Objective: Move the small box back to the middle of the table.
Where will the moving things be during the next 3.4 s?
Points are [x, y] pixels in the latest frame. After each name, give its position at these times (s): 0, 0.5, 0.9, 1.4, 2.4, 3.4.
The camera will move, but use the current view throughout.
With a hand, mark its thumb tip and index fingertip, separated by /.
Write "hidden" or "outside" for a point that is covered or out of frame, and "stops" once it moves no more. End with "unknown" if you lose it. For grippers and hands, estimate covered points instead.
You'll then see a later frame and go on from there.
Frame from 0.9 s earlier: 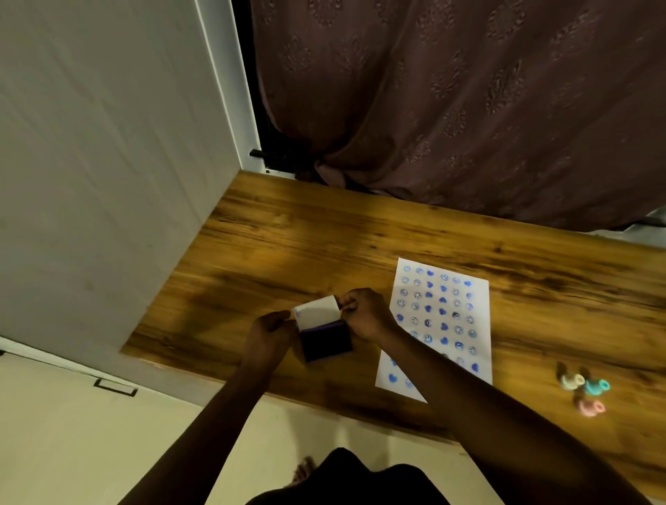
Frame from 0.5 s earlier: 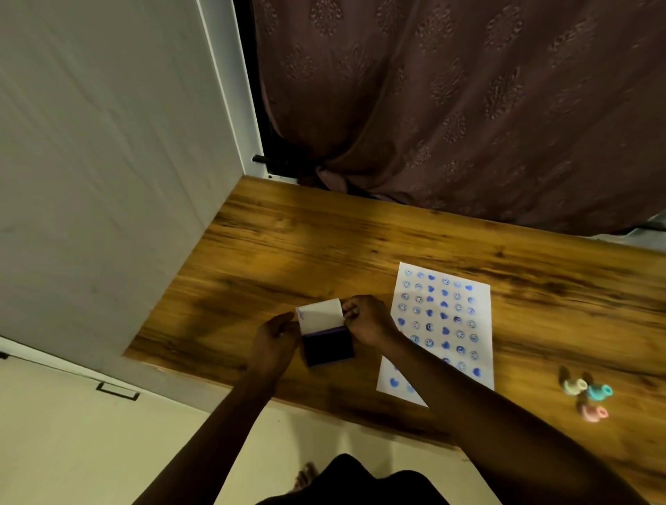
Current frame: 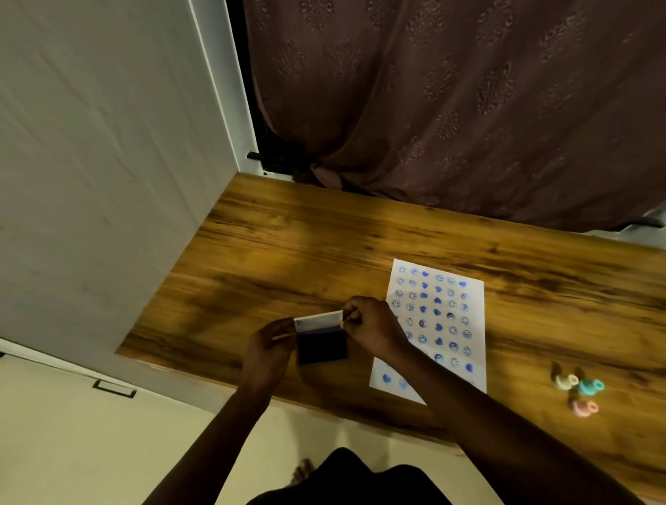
small ink pad box with white lid: [321, 337] [324, 346] [323, 349] [324, 347] [514, 323] [542, 329]
left hand: [294, 338]/[304, 321] [299, 353]/[311, 339] [296, 355]/[297, 345] [297, 356]/[298, 344] [486, 324]/[486, 305] [519, 327]/[535, 327]
right hand: [343, 324]/[341, 317] [353, 346]/[347, 335] [345, 348]/[343, 338] [347, 350]/[346, 343] [545, 330]/[545, 325] [564, 341]/[562, 332]

